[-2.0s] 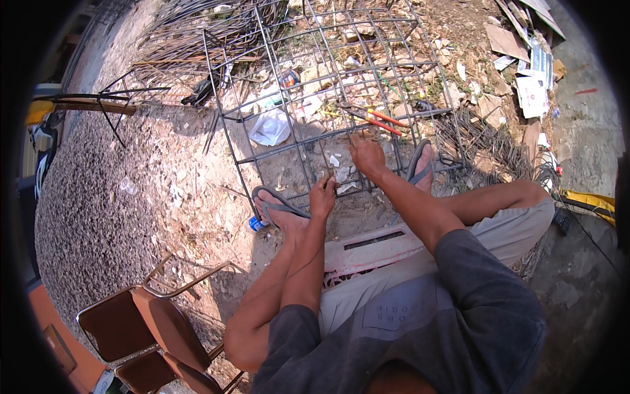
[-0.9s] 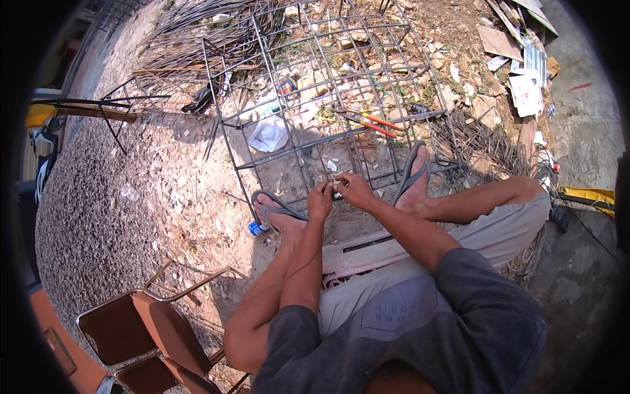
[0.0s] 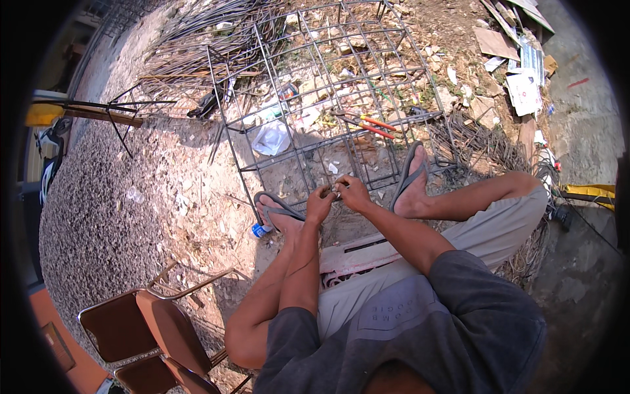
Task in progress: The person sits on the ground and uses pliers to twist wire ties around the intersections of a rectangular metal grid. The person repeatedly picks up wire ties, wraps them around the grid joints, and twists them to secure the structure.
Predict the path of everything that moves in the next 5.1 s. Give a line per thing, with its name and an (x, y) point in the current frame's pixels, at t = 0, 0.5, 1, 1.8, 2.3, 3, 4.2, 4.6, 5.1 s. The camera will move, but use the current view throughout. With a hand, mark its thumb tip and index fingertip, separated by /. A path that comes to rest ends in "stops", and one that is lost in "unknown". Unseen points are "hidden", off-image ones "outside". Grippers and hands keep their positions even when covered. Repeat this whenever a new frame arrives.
thin tie wire: (332, 193) (337, 197) (339, 204) (337, 213) (343, 211) (345, 206) (346, 203) (349, 201) (351, 199)
left hand: (335, 191)/(329, 186) (336, 193)/(332, 187) (338, 193)/(323, 181) (340, 210)/(343, 213) (342, 208)/(343, 213) (344, 203)/(342, 197) (346, 197)/(347, 193) stops
right hand: (338, 184)/(339, 183) (351, 204)/(352, 206) (354, 208)/(353, 209) (349, 212)/(345, 209) (346, 206)/(351, 210) (362, 221)/(364, 223) (354, 207)/(355, 209) stops

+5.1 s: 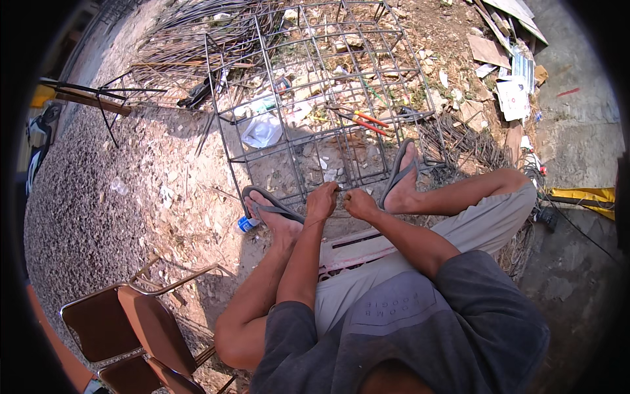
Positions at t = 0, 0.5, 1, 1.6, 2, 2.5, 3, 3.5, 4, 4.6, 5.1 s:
orange-handled pliers: (358, 119) (358, 119) (358, 119) (358, 119) (358, 119) (358, 119) (358, 119) (358, 119) (357, 116) (371, 154) (370, 193)
right hand: (345, 204)/(347, 202) (347, 203)/(349, 202) (350, 202)/(353, 202) (352, 200)/(356, 198) (338, 186)/(345, 182) (348, 176)/(353, 174) (354, 188)/(357, 188) (347, 194)/(353, 196) (365, 125)/(370, 109) (367, 161)/(374, 164) (376, 198)/(380, 198)

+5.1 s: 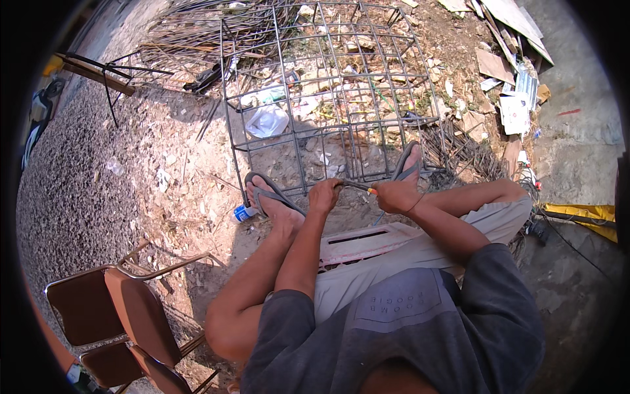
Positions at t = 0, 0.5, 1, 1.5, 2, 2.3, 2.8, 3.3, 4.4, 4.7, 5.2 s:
orange-handled pliers: (372, 191) (369, 194) (369, 194) (372, 199) (368, 201) (369, 204) (367, 207) (370, 201) (371, 202) (368, 205) (358, 215)
thin tie wire: (339, 185) (341, 184) (341, 182) (332, 177) (325, 161) stops
left hand: (341, 187)/(341, 182) (342, 187)/(343, 182) (340, 187)/(342, 182) (336, 179)/(337, 172) (327, 157)/(334, 164) (327, 159)/(333, 168) (326, 158)/(332, 167) (325, 158)/(330, 166) stops
right hand: (378, 196)/(382, 197) (376, 201)/(381, 201) (375, 202)/(379, 199) (377, 203)/(383, 199) (370, 204)/(381, 200) (372, 207)/(381, 202) (371, 214)/(378, 204) (378, 205)/(381, 196) (378, 208)/(382, 198) (370, 212)/(378, 205) (357, 214)/(355, 227)

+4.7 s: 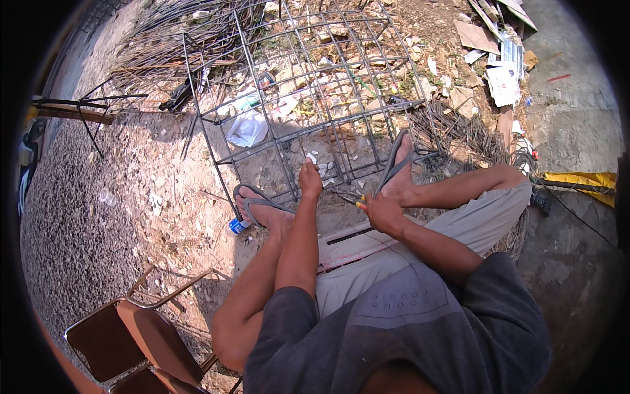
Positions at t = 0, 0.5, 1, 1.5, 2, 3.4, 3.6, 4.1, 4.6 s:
orange-handled pliers: (361, 202) (353, 214) (353, 213) (360, 201) (354, 212) (355, 214) (355, 215) (357, 211) (358, 210)
right hand: (364, 208)/(372, 200) (351, 213)/(351, 226) (346, 220)/(351, 225) (360, 209)/(369, 194) (352, 217)/(348, 224) (355, 212)/(354, 227) (351, 237)/(366, 237) (358, 229)/(357, 230) (362, 221)/(366, 215)

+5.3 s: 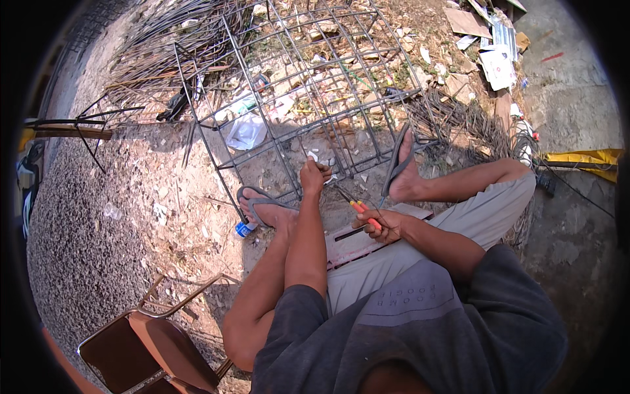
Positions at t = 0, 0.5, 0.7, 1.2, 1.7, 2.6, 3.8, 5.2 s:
orange-handled pliers: (359, 209) (363, 202) (354, 209) (358, 206) (352, 222) (353, 186) (350, 97) (348, 99)
thin tie wire: (310, 161) (309, 163) (307, 166) (305, 173) (306, 181) (323, 167) (288, 164) (304, 139)
left hand: (309, 156)/(321, 166) (309, 158)/(320, 168) (310, 162)/(315, 167) (317, 176)/(306, 171) (319, 180)/(310, 181) (318, 164)/(331, 161) (289, 163)/(293, 159) (302, 134)/(297, 131)
right hand: (360, 212)/(358, 227) (366, 213)/(369, 213) (358, 202)/(353, 220) (363, 228)/(371, 226) (347, 222)/(354, 235) (358, 208)/(350, 183) (353, 106)/(353, 99) (322, 148)/(320, 150)

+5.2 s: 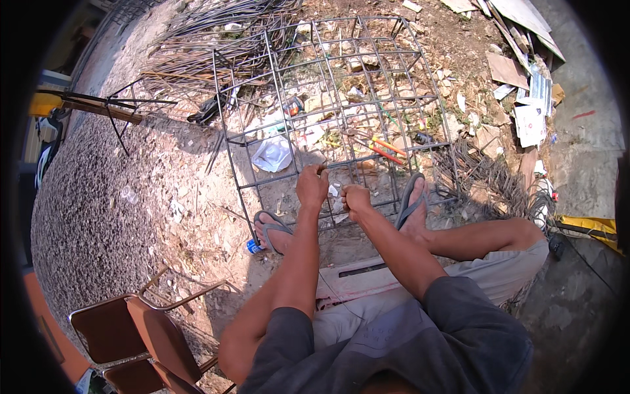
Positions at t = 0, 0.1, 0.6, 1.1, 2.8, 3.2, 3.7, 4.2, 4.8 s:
orange-handled pliers: (377, 146) (377, 146) (377, 146) (377, 146) (377, 146) (377, 146) (379, 145) (373, 155) (365, 141)
thin tie wire: (328, 175) (328, 171) (330, 174) (333, 172) (340, 159) (334, 172) (336, 167) (334, 160) (335, 161)
left hand: (327, 171)/(322, 166) (327, 164)/(323, 158) (332, 170)/(327, 162) (333, 171)/(332, 165) (340, 169)/(335, 166) (338, 169)/(335, 165) (339, 168)/(335, 168) (340, 165)/(333, 162) (341, 165)/(336, 159)
right hand: (344, 187)/(342, 189) (341, 184)/(338, 185) (335, 175)/(333, 174) (335, 174)/(335, 174) (340, 149)/(345, 147) (339, 177)/(345, 182) (381, 147)/(388, 141) (379, 157)/(387, 154) (363, 147)/(371, 141)

